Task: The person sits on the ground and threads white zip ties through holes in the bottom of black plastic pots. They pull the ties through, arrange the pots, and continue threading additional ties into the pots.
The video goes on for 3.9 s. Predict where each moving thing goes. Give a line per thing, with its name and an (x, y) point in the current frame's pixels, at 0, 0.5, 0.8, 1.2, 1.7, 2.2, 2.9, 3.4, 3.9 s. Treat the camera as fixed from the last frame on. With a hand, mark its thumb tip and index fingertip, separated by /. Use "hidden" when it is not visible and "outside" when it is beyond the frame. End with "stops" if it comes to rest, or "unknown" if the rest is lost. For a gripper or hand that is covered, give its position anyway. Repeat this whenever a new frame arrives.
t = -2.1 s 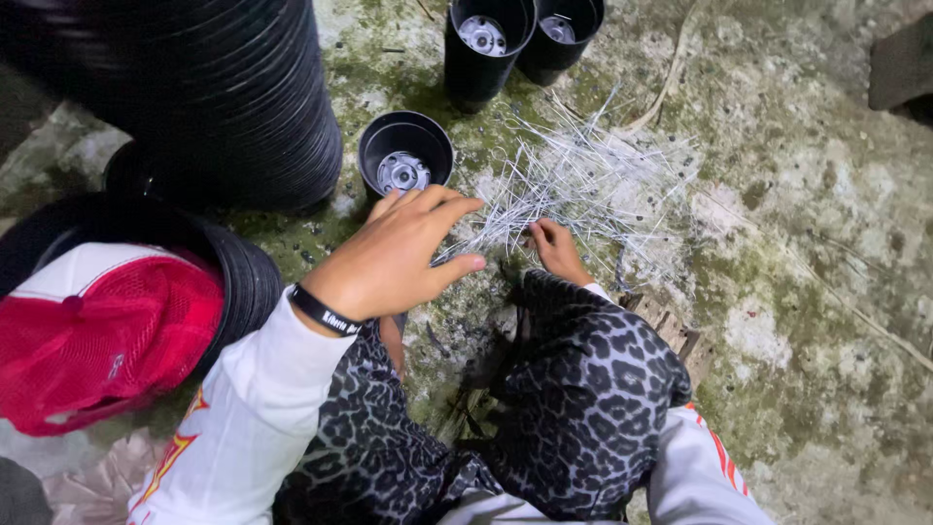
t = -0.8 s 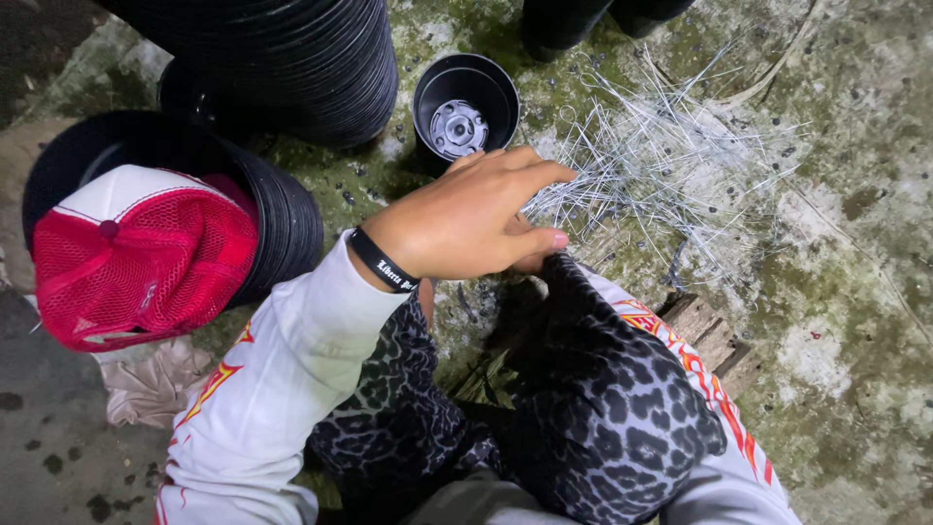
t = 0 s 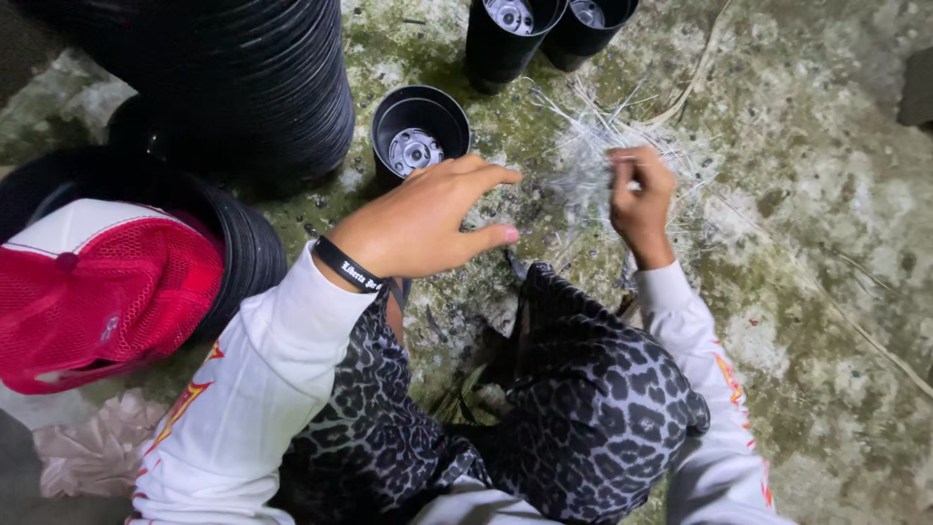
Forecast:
thin silver-white wire hanger with hook: (586, 172) (583, 176) (634, 182) (563, 204) (547, 211) (632, 195) (603, 202) (585, 212) (556, 219)
left hand: (513, 237)/(516, 176) (502, 232)/(503, 172) (505, 240)/(504, 180) (508, 242)/(510, 181) (502, 251)/(503, 198) (493, 255)/(494, 199) (497, 257)/(494, 200) stops
right hand: (628, 157)/(620, 159) (651, 171)/(636, 165) (708, 173)/(688, 175) (609, 202)/(602, 207) (598, 209)/(583, 218) (682, 196)/(659, 201) (650, 188)/(638, 185) (628, 192)/(619, 196) (620, 196)/(603, 206)

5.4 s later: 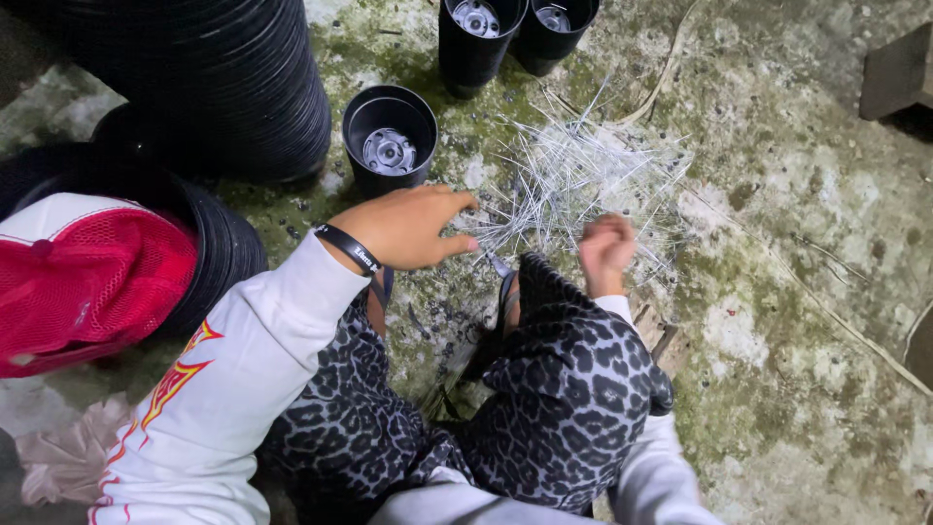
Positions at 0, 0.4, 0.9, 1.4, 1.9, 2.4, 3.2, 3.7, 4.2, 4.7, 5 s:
thin silver-white wire hanger with hook: (539, 222) (584, 189) (566, 148) (598, 177) (610, 251) (588, 170) (575, 180) (539, 159) (570, 181) (576, 193) (562, 203)
left hand: (473, 246)/(471, 202) (489, 234)/(477, 216) (554, 173)/(561, 162) (565, 183)/(555, 176) (620, 291)/(620, 265) (606, 258)/(608, 251) (587, 213)/(590, 217) (524, 124)/(535, 130) (548, 176)/(559, 142) (579, 230)/(585, 233) (558, 204)/(564, 208)
right hand: (609, 214)/(606, 215) (693, 168)/(657, 173) (591, 120)/(565, 138) (626, 210)/(625, 188) (658, 266)/(635, 262) (603, 269)/(601, 264) (586, 266)/(566, 276) (560, 299)/(547, 319) (581, 307)/(562, 322) (576, 319)/(561, 336) (572, 338)/(566, 357)

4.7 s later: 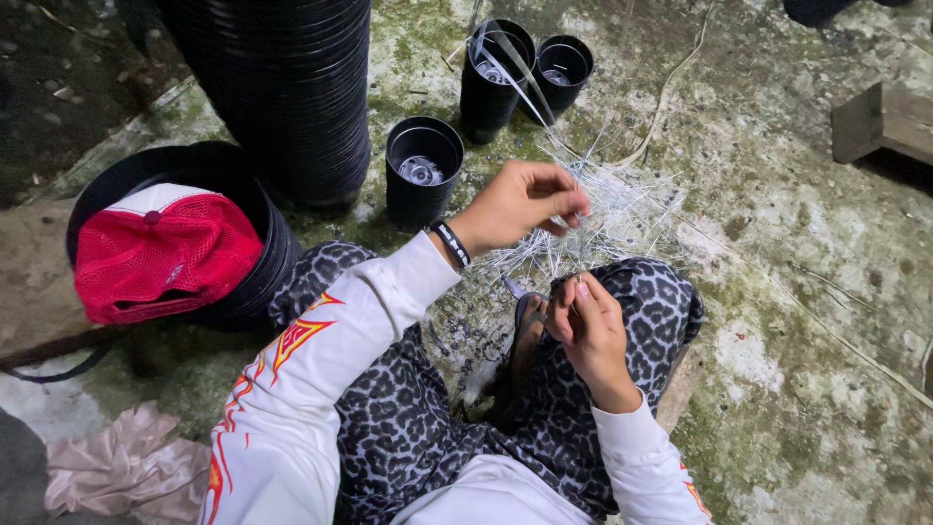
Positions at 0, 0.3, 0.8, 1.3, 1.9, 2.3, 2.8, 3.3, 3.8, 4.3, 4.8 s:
thin silver-white wire hanger with hook: (574, 175) (564, 180) (563, 187) (560, 185) (545, 170) (524, 165) (507, 186) (502, 203) (506, 201) (505, 198) (515, 205)
left hand: (579, 200)/(584, 206) (561, 175)/(565, 181) (565, 176)/(573, 182) (560, 166)/(564, 169) (537, 137)/(546, 146) (510, 117)/(523, 120) (478, 76)/(485, 78) (473, 81)/(470, 90) (471, 76)/(466, 88) (472, 74)/(465, 84) (478, 70)/(470, 83)
right hand: (582, 285)/(569, 302) (579, 303)/(575, 321) (567, 315)/(564, 323) (583, 318)/(580, 310) (597, 311)/(588, 337) (586, 307)/(579, 335) (567, 324)/(565, 350) (539, 331)/(539, 351) (555, 324)/(555, 351) (564, 324)/(563, 354) (572, 331)/(575, 361)

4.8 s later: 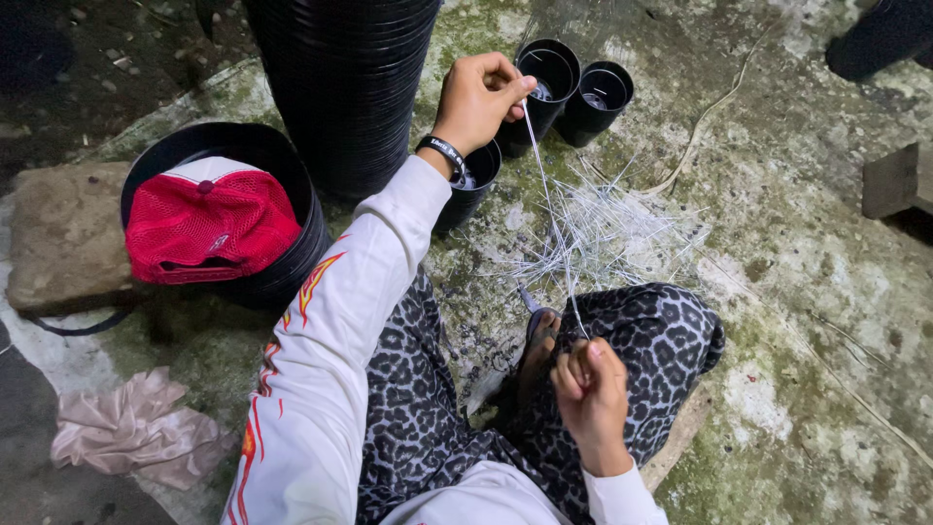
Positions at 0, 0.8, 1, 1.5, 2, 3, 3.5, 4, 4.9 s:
thin silver-white wire hanger with hook: (551, 213) (572, 211) (614, 209) (643, 207) (616, 204) (600, 120) (602, 102) (578, 104) (572, 116)
left hand: (532, 79)/(522, 90) (508, 104)/(495, 106) (515, 131)/(507, 131) (546, 217)/(556, 199) (599, 240)/(594, 233) (596, 139)/(601, 115) (599, 118)/(603, 87) (579, 89)/(576, 86) (566, 120)/(570, 98)
right hand: (592, 343)/(591, 373) (663, 318)/(657, 334) (782, 259)/(766, 265) (761, 168)/(742, 175) (664, 159)/(643, 159) (602, 127)/(607, 119) (594, 120)/(598, 117) (573, 140)/(580, 124) (573, 136)/(571, 132)

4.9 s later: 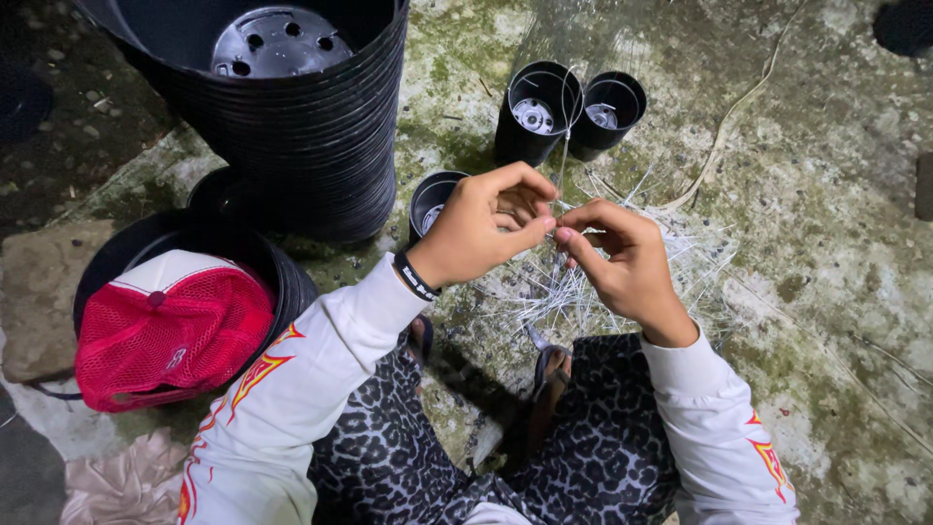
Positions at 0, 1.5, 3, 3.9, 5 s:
thin silver-white wire hanger with hook: (558, 216) (559, 227) (547, 214) (571, 233) (560, 254)
left hand: (551, 227)/(555, 198) (552, 235)/(562, 216) (541, 217)/(555, 188) (567, 246)/(569, 226) (556, 261)/(543, 249)
right hand: (562, 236)/(560, 229) (548, 258)/(559, 249) (553, 260)/(561, 241) (564, 245)/(568, 243) (560, 272)/(567, 274)

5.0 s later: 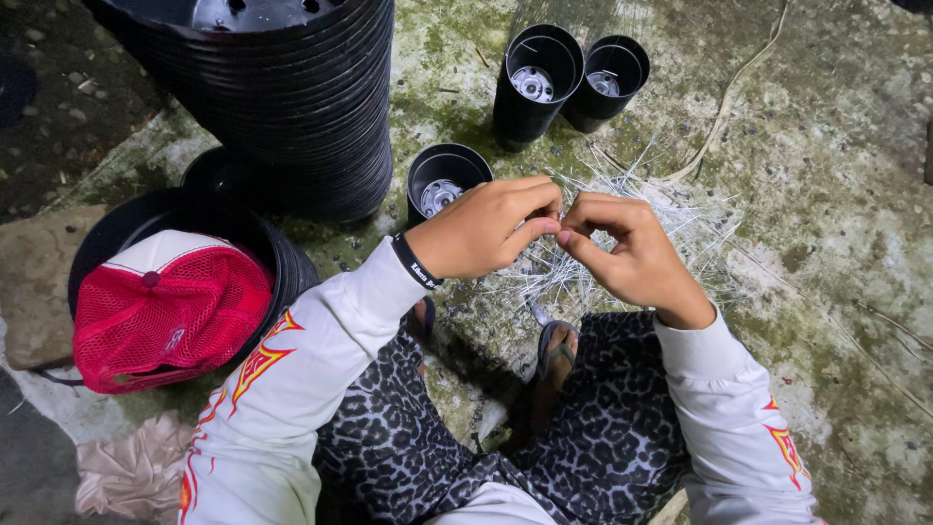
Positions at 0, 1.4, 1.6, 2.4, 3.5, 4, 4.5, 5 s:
thin silver-white wire hanger with hook: (561, 222) (565, 217) (560, 218) (562, 217) (567, 207) (563, 205) (565, 197) (572, 194)
left hand: (557, 229)/(543, 217) (563, 229)/(563, 205) (556, 224)/(558, 206) (560, 227)/(552, 211) (560, 221)/(561, 208) (558, 220)/(564, 205) (558, 211)/(568, 187) (565, 226)/(572, 192)
right hand: (562, 241)/(569, 243) (568, 222)/(571, 223) (564, 223)/(570, 226) (567, 217)/(568, 217) (573, 209)/(579, 204) (563, 212)/(574, 205) (566, 215)/(567, 200) (575, 208)/(577, 201)

